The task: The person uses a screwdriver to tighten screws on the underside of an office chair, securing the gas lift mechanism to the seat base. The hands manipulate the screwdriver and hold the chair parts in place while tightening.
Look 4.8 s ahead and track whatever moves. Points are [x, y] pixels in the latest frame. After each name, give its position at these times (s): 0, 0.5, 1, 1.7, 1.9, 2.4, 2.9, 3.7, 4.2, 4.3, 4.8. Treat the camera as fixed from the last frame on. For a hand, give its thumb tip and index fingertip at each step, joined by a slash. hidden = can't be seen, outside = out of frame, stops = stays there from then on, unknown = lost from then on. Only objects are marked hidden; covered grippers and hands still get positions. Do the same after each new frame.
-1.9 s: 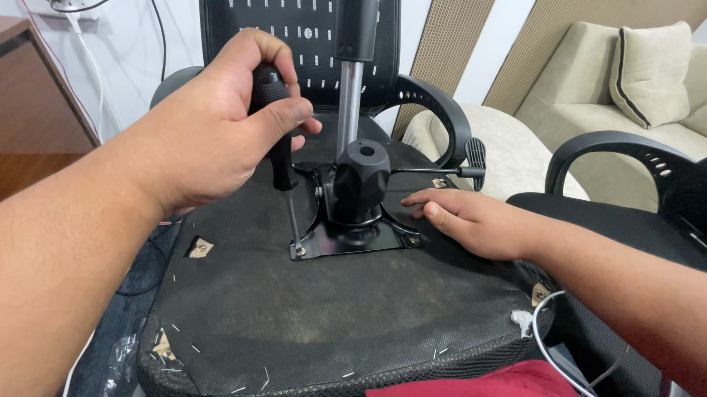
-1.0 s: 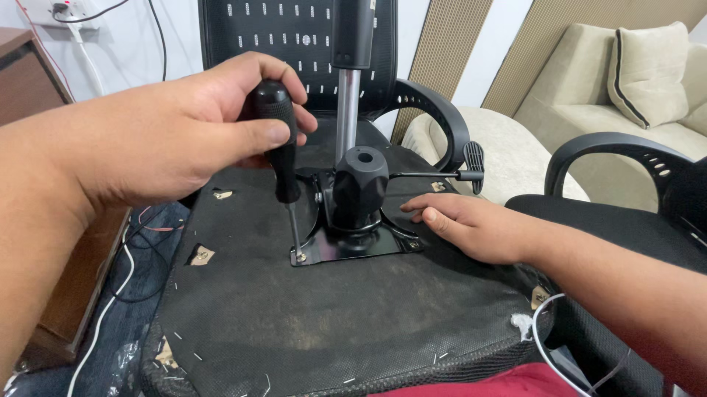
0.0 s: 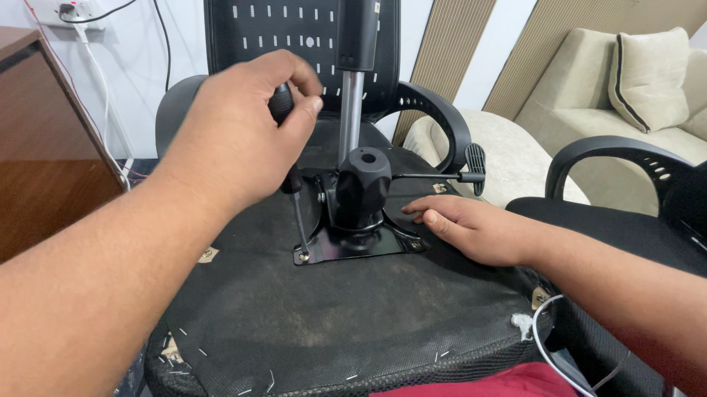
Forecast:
black-handled screwdriver: [291, 179] [308, 208] [317, 138] [335, 166] [336, 172] [335, 175] [334, 176] [307, 186] [308, 179] stops
left hand: [323, 99]/[315, 93] [335, 112]/[310, 114] [337, 154]/[299, 137] [310, 226]/[317, 223] [310, 230]/[313, 227] [316, 238]/[309, 231] [314, 240]/[304, 239] [309, 245]/[302, 243] [311, 243]/[304, 243] [310, 244]/[306, 243] [309, 251]/[307, 248]
right hand: [428, 214]/[412, 210] [426, 181]/[410, 160] [327, 126]/[310, 97] [351, 124]/[345, 91] [352, 137]/[339, 95] [371, 147]/[334, 104] [352, 156]/[329, 111] [290, 140]/[286, 116] [285, 126]/[282, 114] [279, 118]/[295, 113] [278, 122]/[299, 116]

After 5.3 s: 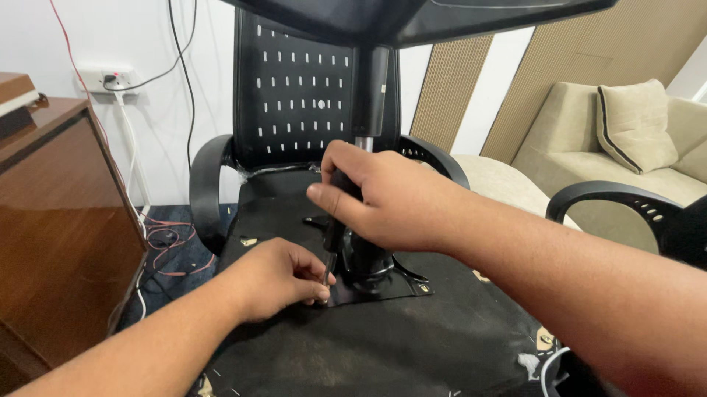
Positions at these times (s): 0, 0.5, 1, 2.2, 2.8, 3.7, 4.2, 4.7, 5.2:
black-handled screwdriver: [335, 233] [363, 231] [364, 231] [326, 230] [328, 228] [331, 226] [321, 226] [323, 227] [326, 231]
left hand: [325, 293]/[329, 290] [311, 298]/[311, 290] [309, 292]/[311, 287] [315, 289]/[325, 285] [315, 290]/[321, 290] [320, 291]/[318, 294] [317, 291]/[315, 294] [321, 291]/[320, 293] [323, 296]/[316, 296]
right hand: [315, 196]/[332, 184] [364, 194]/[374, 191] [367, 194]/[376, 191] [304, 199]/[314, 187] [321, 205]/[310, 194] [327, 195]/[329, 181] [303, 195]/[309, 178] [311, 203]/[313, 192] [321, 208]/[313, 199]

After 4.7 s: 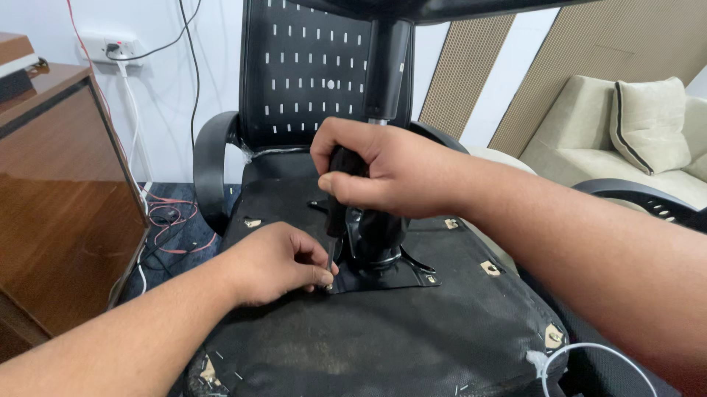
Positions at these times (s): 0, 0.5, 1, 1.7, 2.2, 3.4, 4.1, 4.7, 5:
black-handled screwdriver: [337, 215] [339, 219] [338, 221] [339, 213] [347, 214] [369, 201] [365, 214] stops
right hand: [328, 189]/[330, 177] [339, 195]/[329, 185] [346, 200]/[333, 175] [339, 178]/[333, 159] [334, 169]/[335, 161] [372, 180]/[374, 144] [380, 202]/[360, 150] [375, 200]/[362, 145] [374, 199]/[361, 147]

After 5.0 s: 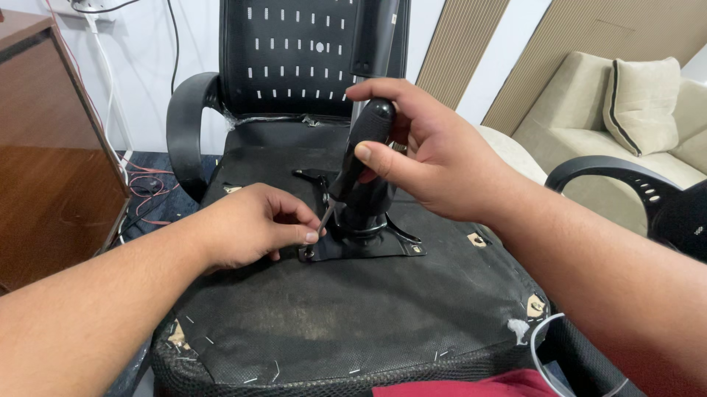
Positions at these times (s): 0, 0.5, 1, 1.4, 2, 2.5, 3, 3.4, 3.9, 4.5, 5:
black-handled screwdriver: [350, 172] [327, 170] [316, 173] [313, 174] [319, 177] [336, 174] [346, 174] [346, 172] [343, 174] [328, 174] [312, 177]
left hand: [319, 236]/[319, 237] [313, 239]/[322, 236] [312, 241]/[304, 249] [312, 242]/[302, 248] [316, 244]/[312, 242] [309, 238]/[315, 233] [314, 234]/[313, 234] [315, 229]/[320, 228] [318, 235]/[319, 234] stops
right hand: [363, 154]/[351, 97] [313, 125]/[313, 101] [302, 132]/[306, 119] [304, 135]/[287, 130] [319, 144]/[306, 112] [328, 140]/[334, 118] [338, 140]/[356, 118] [337, 140]/[352, 115] [334, 144]/[345, 119] [317, 139]/[322, 118] [293, 138]/[309, 124]

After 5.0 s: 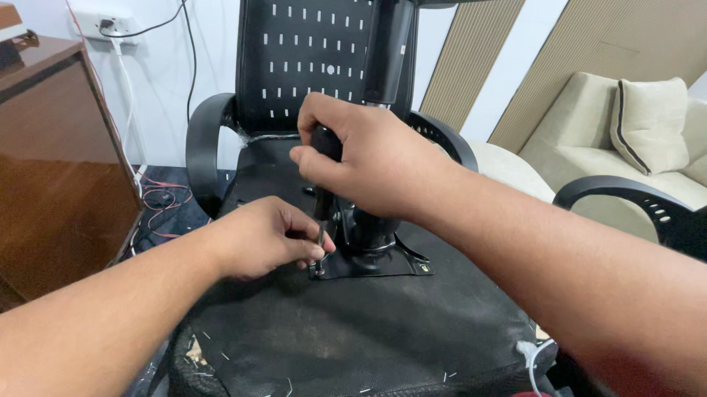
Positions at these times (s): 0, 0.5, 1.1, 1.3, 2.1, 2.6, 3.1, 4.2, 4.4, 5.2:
black-handled screwdriver: [324, 198] [326, 192] [326, 198] [331, 199] [331, 195] [331, 199] [339, 193] [333, 204] [336, 205] [342, 198]
left hand: [320, 253]/[325, 256] [321, 252]/[328, 254] [324, 254]/[325, 262] [325, 258]/[325, 261] [326, 262]/[321, 267] [329, 261]/[322, 267] [333, 260]/[327, 265] [326, 273]/[321, 267] [324, 274]/[317, 268] [334, 236]/[348, 244]
right hand: [308, 163]/[323, 149] [311, 161]/[313, 146] [305, 160]/[319, 146] [317, 160]/[323, 145] [308, 151]/[326, 146] [315, 171]/[313, 147] [315, 153]/[329, 144] [332, 176]/[325, 152] [337, 177]/[332, 155] [337, 157]/[339, 159]

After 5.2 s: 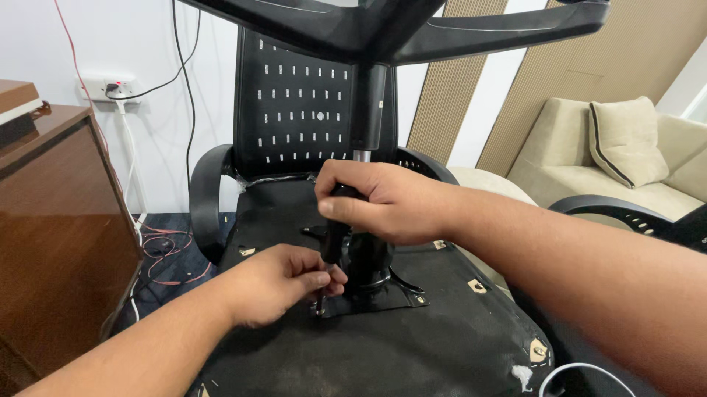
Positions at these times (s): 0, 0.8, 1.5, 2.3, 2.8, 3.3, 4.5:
left hand: [328, 276]/[342, 283] [330, 279]/[334, 291] [329, 279]/[333, 289] [332, 286]/[332, 294] [333, 282]/[332, 291] [334, 287]/[328, 294] [326, 303]/[324, 304]
right hand: [323, 210]/[326, 209] [323, 231]/[327, 226] [315, 219]/[331, 213] [328, 243]/[330, 233] [306, 206]/[313, 199] [333, 229]/[311, 218] [317, 221]/[321, 185]

